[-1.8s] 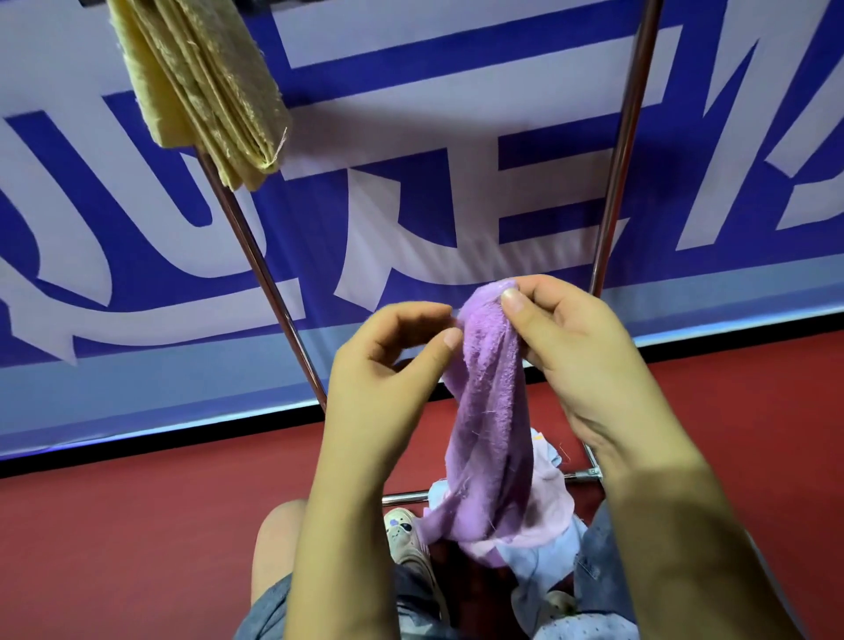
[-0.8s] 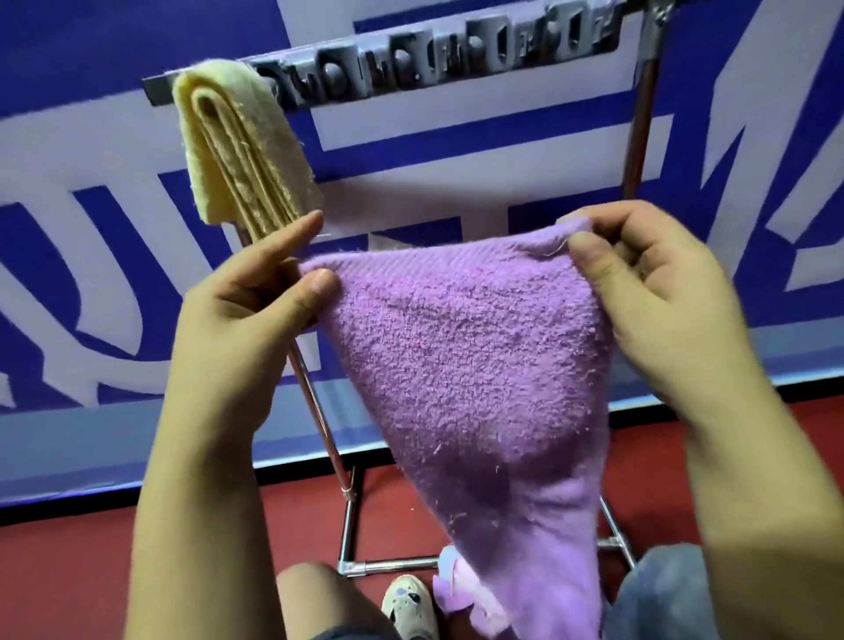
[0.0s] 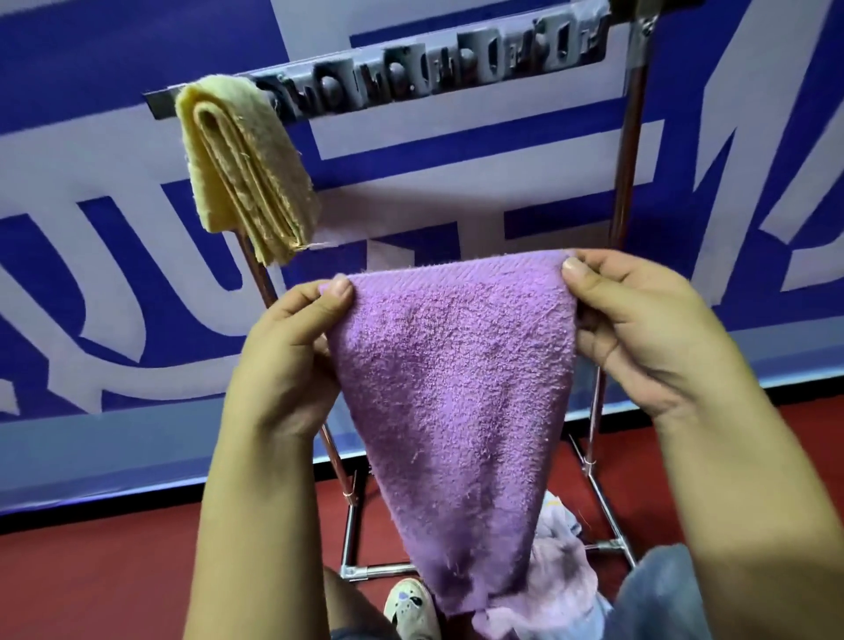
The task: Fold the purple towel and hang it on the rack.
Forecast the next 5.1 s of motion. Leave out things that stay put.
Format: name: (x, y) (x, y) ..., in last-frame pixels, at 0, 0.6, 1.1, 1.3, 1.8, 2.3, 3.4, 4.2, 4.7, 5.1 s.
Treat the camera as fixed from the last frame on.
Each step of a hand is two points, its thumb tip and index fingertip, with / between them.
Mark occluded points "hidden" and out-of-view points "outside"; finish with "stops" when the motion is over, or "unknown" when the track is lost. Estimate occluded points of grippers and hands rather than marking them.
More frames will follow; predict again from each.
purple towel: (458, 409) (504, 464) (483, 473) (472, 475) (488, 482) (492, 476) (467, 370) (447, 361) (454, 376) (454, 370)
left hand: (354, 285)/(353, 299) (462, 332)/(448, 338) (465, 339)/(466, 334) (462, 338)/(458, 329) (466, 340)/(465, 335) (448, 327)/(488, 326) (402, 238)/(372, 172) (466, 171)/(460, 164) (432, 163)/(427, 158) (408, 138)/(396, 130)
right hand: (555, 265)/(536, 256) (508, 314)/(505, 302) (471, 337)/(465, 308) (468, 339)/(455, 309) (477, 337)/(466, 312) (469, 345)/(487, 299) (460, 212)/(456, 169) (479, 399)/(463, 369) (469, 388)/(473, 374) (475, 374)/(477, 343)

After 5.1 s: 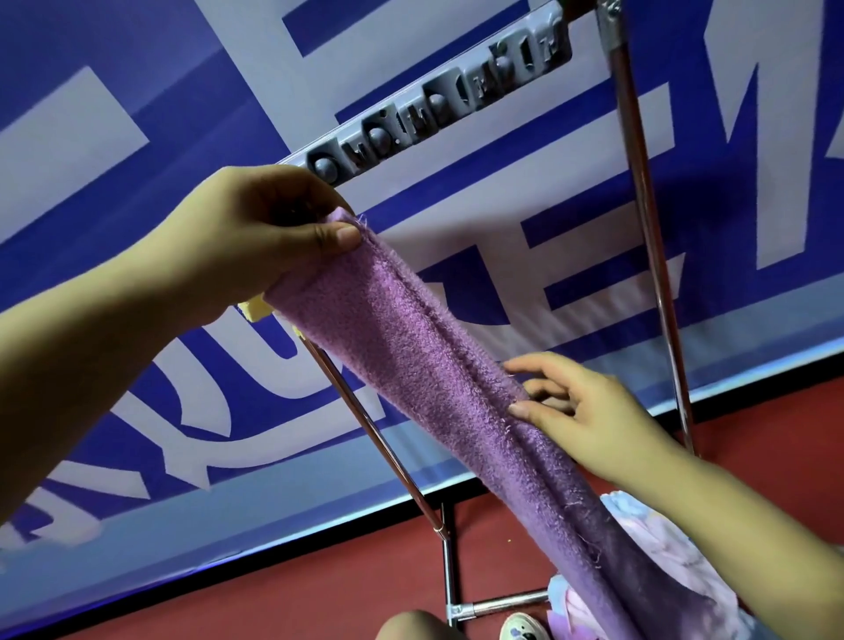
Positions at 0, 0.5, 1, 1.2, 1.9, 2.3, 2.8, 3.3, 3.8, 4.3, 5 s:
purple towel: (475, 416) (456, 409) (439, 412) (432, 418) (421, 424) (471, 484) (525, 499) (508, 528) (535, 535) (511, 543) (533, 532)
left hand: (368, 223)/(366, 210) (351, 203)/(348, 199) (325, 203)/(316, 186) (313, 214)/(308, 199) (335, 243)/(326, 233) (431, 323)/(422, 314) (451, 426)/(491, 425) (482, 454)/(448, 393) (487, 460)/(449, 391) (454, 433)/(434, 391) (481, 358)/(424, 299)
right hand: (509, 407)/(497, 380) (524, 424)/(501, 425) (487, 431)/(501, 438) (490, 430)/(508, 430) (501, 491)/(461, 512) (465, 435)/(441, 412) (536, 432)/(495, 402) (539, 447)/(516, 439) (549, 410)/(525, 411) (522, 455)/(487, 431) (517, 390)/(488, 281)

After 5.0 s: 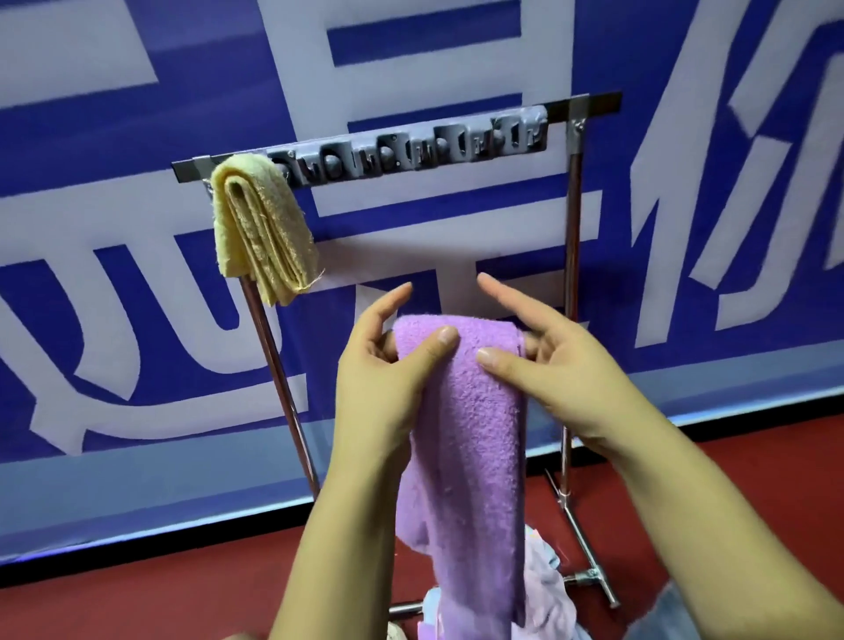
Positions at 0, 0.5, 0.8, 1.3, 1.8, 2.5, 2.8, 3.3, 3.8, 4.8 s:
purple towel: (468, 462) (489, 418) (469, 355) (416, 262) (392, 239) (400, 243) (389, 257) (366, 255) (332, 212) (303, 200)
left hand: (456, 333)/(422, 282) (456, 269)/(417, 191) (439, 246)/(382, 183) (393, 173)/(347, 100) (362, 118)/(342, 83) (369, 131)/(327, 71) (364, 139)/(317, 82) (321, 140)/(293, 123) (242, 108)/(292, 122) (220, 105)/(283, 104)
right hand: (478, 358)/(475, 278) (483, 259)/(465, 214) (460, 220)/(441, 180) (418, 156)/(399, 89) (388, 123)/(385, 45) (391, 142)/(379, 98) (383, 148)/(385, 143) (349, 150)/(335, 150) (294, 63)/(271, 73) (253, 75)/(233, 62)

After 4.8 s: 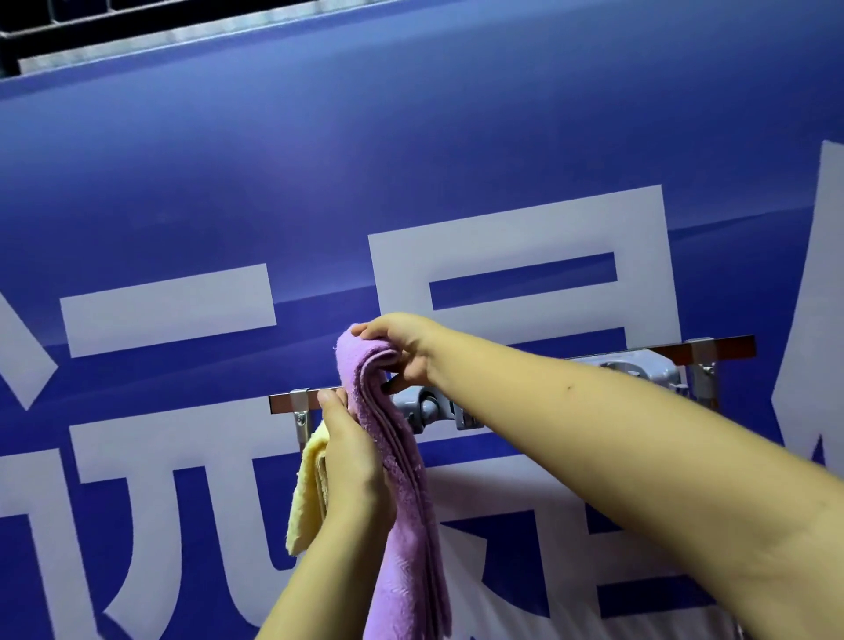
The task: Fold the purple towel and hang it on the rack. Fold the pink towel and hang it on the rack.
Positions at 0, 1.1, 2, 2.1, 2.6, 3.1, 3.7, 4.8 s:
purple towel: (402, 482) (407, 458) (450, 499) (447, 508) (441, 508) hidden hidden (428, 507)
left hand: (332, 388)/(393, 379) (374, 415)/(369, 404) (396, 416)/(406, 406) (401, 422)/(408, 408) (419, 481)/(395, 460) outside outside outside
right hand: (365, 346)/(350, 340) (507, 350)/(504, 346) (491, 540)/(492, 501) (488, 557)/(482, 517) (469, 560)/(464, 515) outside outside outside

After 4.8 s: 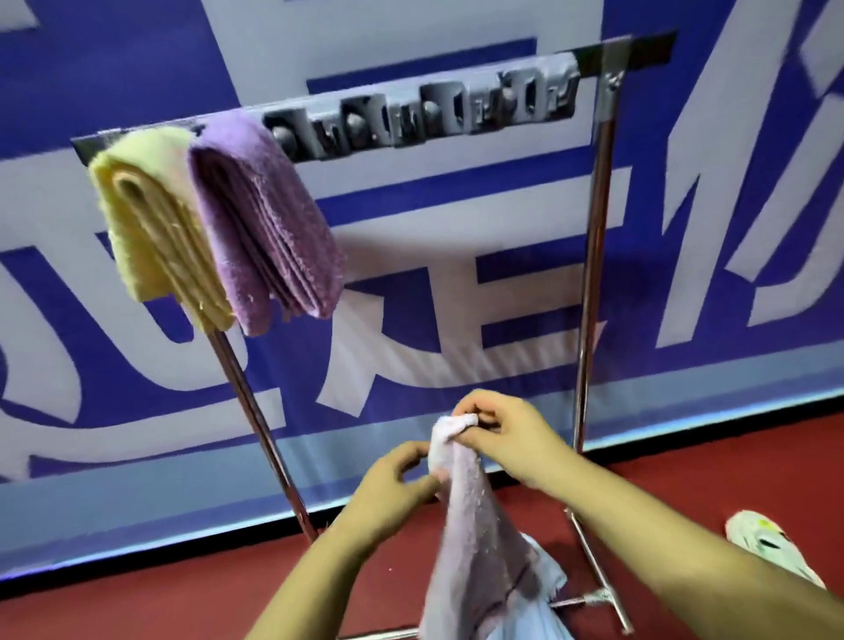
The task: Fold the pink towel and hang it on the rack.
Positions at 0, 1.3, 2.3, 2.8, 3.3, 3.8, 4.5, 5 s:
pink towel: (468, 541) (461, 443) (373, 424) (378, 392) (439, 496) (434, 602) (436, 543) (448, 520)
left hand: (444, 476)/(448, 458) (356, 255)/(372, 189) (176, 208)/(188, 226) (101, 220)/(101, 227) (342, 364)/(339, 371) (409, 392)/(409, 382) (406, 446)/(388, 403) (396, 475)/(394, 412)
right hand: (458, 434)/(454, 430) (395, 273)/(401, 270) (514, 304)/(518, 313) (569, 145)/(568, 164) (456, 333)/(430, 340) (405, 373)/(377, 384) (442, 354)/(407, 364) (462, 340)/(426, 356)

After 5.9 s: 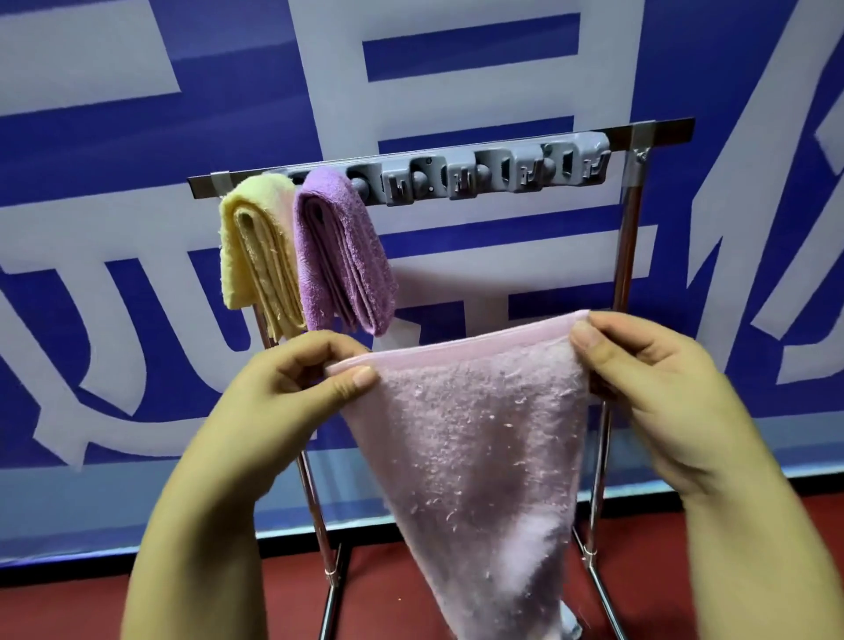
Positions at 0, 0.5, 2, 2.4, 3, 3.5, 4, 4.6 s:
pink towel: (481, 475) (471, 499) (522, 559) (500, 551) (477, 514) (467, 513) (474, 499) (472, 499)
left hand: (390, 372)/(383, 368) (388, 401)/(395, 404) (528, 478)/(540, 450) (518, 447)/(526, 437) (479, 409)/(469, 399) (469, 397)/(458, 389) (422, 405)/(412, 389) (467, 376)/(446, 273)
right hand: (580, 333)/(551, 315) (530, 373)/(517, 374) (501, 343)/(481, 372) (466, 366)/(446, 383) (480, 399)/(459, 373) (477, 392)/(446, 370) (513, 393)/(485, 360) (470, 344)/(468, 311)

